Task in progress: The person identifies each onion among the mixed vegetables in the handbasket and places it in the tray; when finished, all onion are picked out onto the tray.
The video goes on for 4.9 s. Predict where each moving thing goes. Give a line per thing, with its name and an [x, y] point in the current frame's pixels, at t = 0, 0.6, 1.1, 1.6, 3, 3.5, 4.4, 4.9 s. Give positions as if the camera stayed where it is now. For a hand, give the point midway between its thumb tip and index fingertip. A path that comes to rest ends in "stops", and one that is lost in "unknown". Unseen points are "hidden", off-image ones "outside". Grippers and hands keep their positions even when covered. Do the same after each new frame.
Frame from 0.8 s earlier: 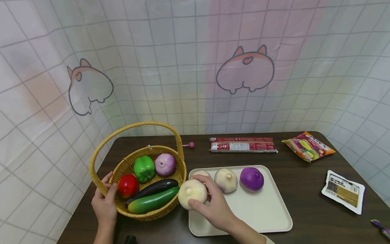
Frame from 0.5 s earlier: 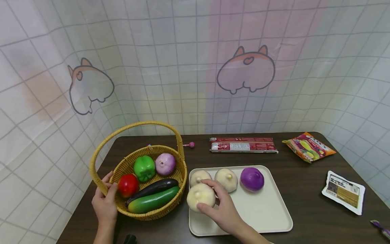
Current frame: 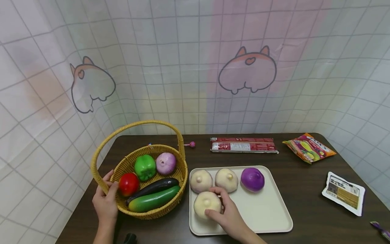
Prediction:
right hand: [206, 198] [205, 198] [204, 195] [201, 198] [173, 177] [161, 167] [159, 158] [160, 162]

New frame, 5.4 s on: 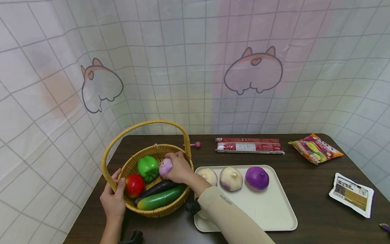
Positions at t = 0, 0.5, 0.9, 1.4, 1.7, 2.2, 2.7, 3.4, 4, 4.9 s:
purple onion: [166, 167] [166, 167] [165, 168] [175, 172] [181, 177] [199, 183] [214, 189] [238, 199] [236, 204] [237, 205]
right hand: [165, 164] [164, 164] [164, 163] [172, 168] [174, 173] [192, 179] [210, 186] [230, 196] [231, 200] [230, 202]

